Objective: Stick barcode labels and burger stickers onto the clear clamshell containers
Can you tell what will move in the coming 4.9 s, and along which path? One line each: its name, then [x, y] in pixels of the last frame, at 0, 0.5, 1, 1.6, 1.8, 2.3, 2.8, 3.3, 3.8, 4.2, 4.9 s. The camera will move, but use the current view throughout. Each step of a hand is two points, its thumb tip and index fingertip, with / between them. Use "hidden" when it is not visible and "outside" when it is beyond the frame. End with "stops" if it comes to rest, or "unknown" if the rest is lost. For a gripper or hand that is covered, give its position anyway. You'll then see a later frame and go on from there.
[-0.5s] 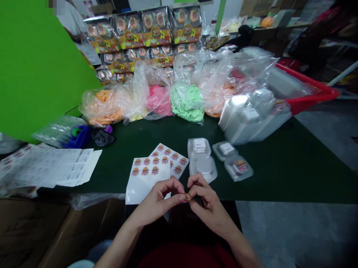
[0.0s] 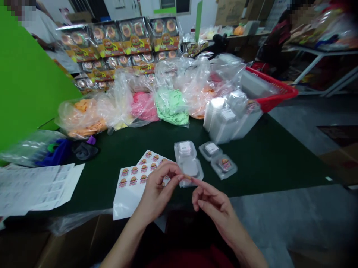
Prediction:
partly used burger sticker sheet: [135, 190] [135, 190] [135, 190] [135, 190] [135, 190] [135, 190] [135, 190] [134, 195] [143, 212] [143, 204] [132, 197]
burger sticker: [187, 179] [189, 167] [190, 167] [189, 169] [190, 169] [186, 152] [224, 165] stops
burger sticker: [153, 168] [153, 168] [153, 168] [153, 168] [153, 168] [153, 168] [153, 168] [152, 171] [164, 194] [164, 192] [141, 176]
clear clamshell container: [188, 161] [188, 161] [188, 161] [188, 161] [188, 162] [188, 159] [216, 157] [218, 159] stops
left hand: [181, 174]/[181, 180] [189, 162]/[184, 145] [189, 162]/[181, 148] [184, 165]/[176, 151] [172, 167]/[176, 162] [180, 176]/[181, 164] [170, 174]/[165, 161] [148, 185]/[149, 173] [158, 209]/[162, 200] [162, 203]/[165, 200] [138, 179]/[139, 180]
right hand: [198, 200]/[192, 180] [213, 186]/[209, 180] [209, 180]/[205, 175] [196, 178]/[189, 172] [191, 175]/[193, 160] [188, 174]/[194, 154] [217, 167]/[217, 153] [219, 182]/[219, 182] [161, 205]/[160, 209] [163, 203]/[159, 211] [151, 182]/[151, 176]

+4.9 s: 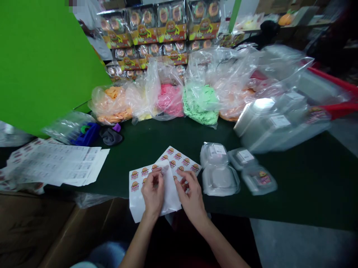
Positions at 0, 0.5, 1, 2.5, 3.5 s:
burger sticker: [164, 170] [181, 187] [191, 203] [224, 172] [225, 177]
left hand: [161, 173]/[161, 174] [174, 193]/[176, 184] [191, 197]/[190, 202] [224, 166]/[212, 144] [207, 168]/[204, 157]
right hand: [176, 180]/[175, 173] [181, 189]/[184, 191] [193, 207]/[195, 210] [244, 187]/[240, 180] [234, 182]/[232, 168]

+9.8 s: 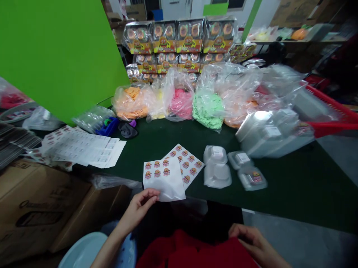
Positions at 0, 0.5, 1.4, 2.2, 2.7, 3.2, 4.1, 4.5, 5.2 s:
partly used burger sticker sheet: [163, 179] [171, 184] [178, 181] [175, 176] stops
burger sticker: [166, 172] [174, 175] [181, 172] [168, 160] [196, 180] [214, 177] [226, 168] [226, 169] [223, 169]
burger sticker: [166, 163] [174, 166] [182, 165] [176, 158] stops
left hand: [156, 197]/[158, 194] [163, 171]/[164, 161] [181, 180]/[184, 181] [165, 160]/[165, 163] [187, 188]/[189, 179] [210, 172]/[210, 175] [227, 165]/[228, 152] [225, 164]/[228, 152] [211, 164]/[211, 158]
right hand: [230, 239]/[233, 249] [184, 198]/[180, 201] [182, 185]/[181, 185] [184, 177]/[189, 166] [192, 180]/[192, 186] [216, 190]/[211, 180] [244, 180]/[240, 176] [237, 177]/[232, 172] [228, 173]/[229, 161]

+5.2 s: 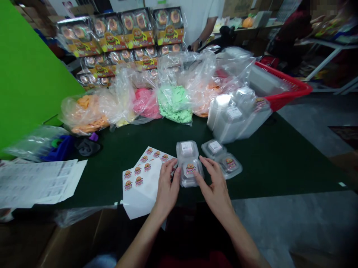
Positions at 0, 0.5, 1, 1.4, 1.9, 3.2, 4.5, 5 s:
partly used burger sticker sheet: [145, 188] [145, 188] [145, 188] [145, 188] [147, 188] [143, 187] [147, 197] [146, 196]
burger sticker: [191, 170] [193, 169] [187, 149] [229, 166] [231, 164] stops
burger sticker: [147, 167] [147, 167] [147, 167] [147, 167] [148, 167] [144, 168] [151, 178] [150, 176]
clear clamshell container: [190, 162] [189, 162] [190, 158] [220, 157] stops
clear clamshell container: hidden hidden hidden [191, 163] [191, 163] [185, 155] [190, 159] [190, 159]
left hand: [179, 167]/[179, 159] [181, 176]/[184, 163] [179, 178]/[182, 164] [184, 180]/[188, 166] [139, 189]/[140, 176] [164, 185]/[165, 174] [145, 197]/[147, 184] [151, 184]/[156, 182]
right hand: [196, 173]/[196, 158] [184, 177]/[193, 153] [190, 175]/[198, 153] [221, 169]/[222, 151] [202, 199]/[200, 197] [187, 165]/[190, 147] [151, 192]/[154, 190] [152, 188]/[151, 188]

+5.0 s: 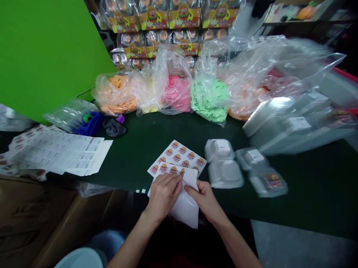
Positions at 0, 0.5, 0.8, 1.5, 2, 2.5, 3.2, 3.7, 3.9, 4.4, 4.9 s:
partly used burger sticker sheet: [175, 193] [176, 195] [175, 196] [175, 184] [167, 165] stops
burger sticker: [182, 173] [183, 174] [183, 175] [171, 162] [183, 179] [203, 192] [240, 165] [239, 164] [240, 166] [236, 165] [237, 168]
left hand: [180, 181]/[184, 179] [183, 182]/[186, 179] [182, 182]/[186, 179] [167, 162]/[167, 164] [178, 184]/[182, 179] [199, 189]/[201, 191] [238, 160]/[220, 138] [237, 158]/[225, 137] [239, 159]/[227, 138] [235, 160]/[226, 141] [232, 161]/[229, 144]
right hand: [183, 186]/[179, 185] [185, 182]/[182, 185] [186, 183]/[181, 183] [186, 169]/[183, 172] [185, 178]/[184, 183] [200, 198]/[200, 203] [260, 172]/[253, 168] [264, 172]/[256, 168] [262, 172]/[256, 168] [258, 172]/[250, 167] [244, 173]/[237, 166]

